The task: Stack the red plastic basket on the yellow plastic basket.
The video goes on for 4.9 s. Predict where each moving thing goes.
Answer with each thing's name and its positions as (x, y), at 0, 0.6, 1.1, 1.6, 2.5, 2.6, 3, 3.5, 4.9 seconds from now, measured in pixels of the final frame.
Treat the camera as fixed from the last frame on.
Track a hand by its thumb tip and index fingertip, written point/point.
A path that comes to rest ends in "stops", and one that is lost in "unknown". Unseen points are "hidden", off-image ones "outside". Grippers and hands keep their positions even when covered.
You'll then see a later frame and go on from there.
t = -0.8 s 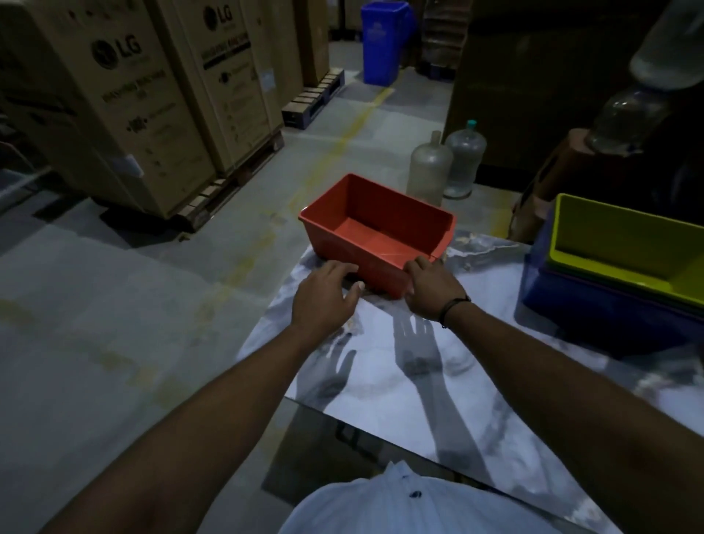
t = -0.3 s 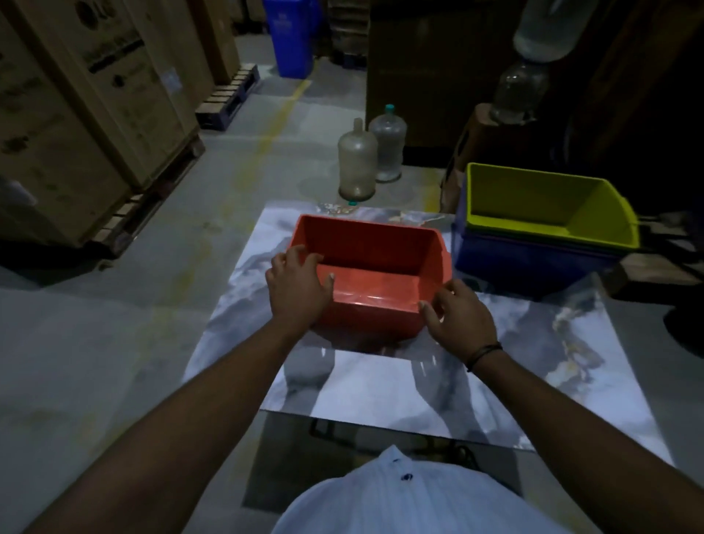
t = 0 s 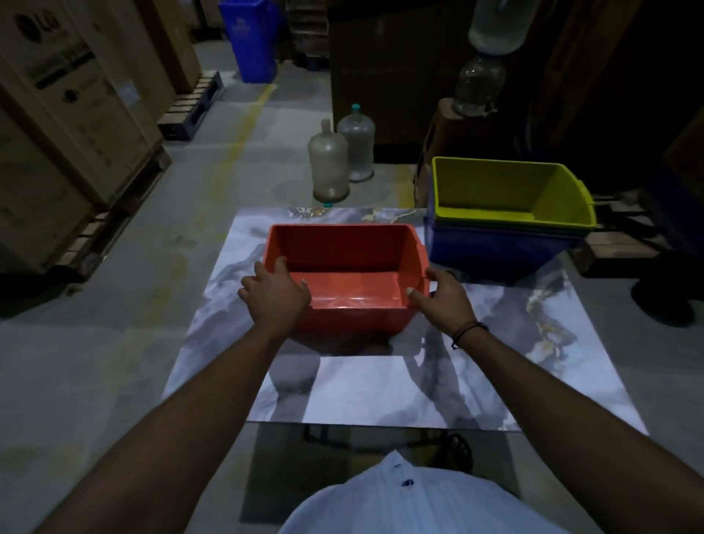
red plastic basket: (348, 277) (344, 269) (331, 244) (342, 249) (497, 151) (516, 150) (542, 153) (535, 157) (513, 186)
left hand: (300, 288)/(282, 271) (249, 240)/(249, 246) (245, 265)/(246, 270) (249, 242)/(256, 247) (406, 128)/(410, 120) (426, 130)/(430, 120) (504, 139)/(469, 134) (496, 162)/(467, 136) (478, 218)/(440, 199)
right hand: (406, 291)/(423, 276) (424, 209)/(424, 228) (395, 242)/(407, 197) (423, 227)/(422, 208) (567, 167)/(598, 148) (568, 179)/(618, 138) (587, 178)/(641, 140) (574, 179)/(617, 151) (542, 219)/(580, 203)

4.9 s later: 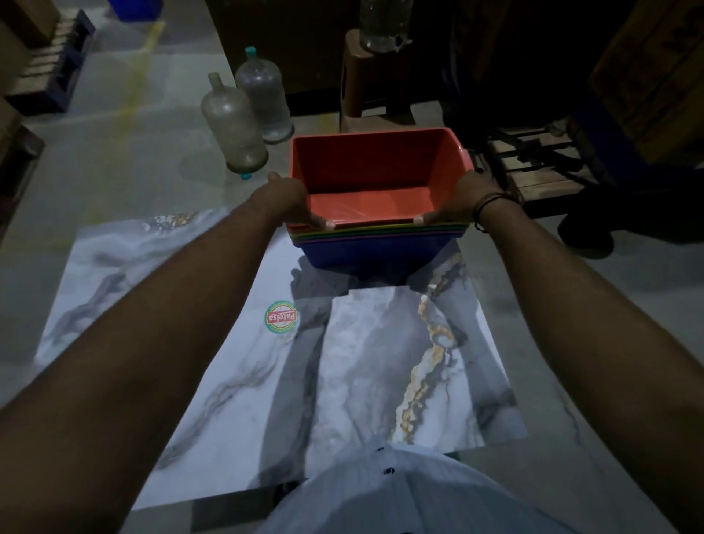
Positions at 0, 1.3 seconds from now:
left hand: (338, 228)/(304, 199) (289, 242)/(306, 221)
right hand: (407, 224)/(460, 188) (441, 240)/(455, 209)

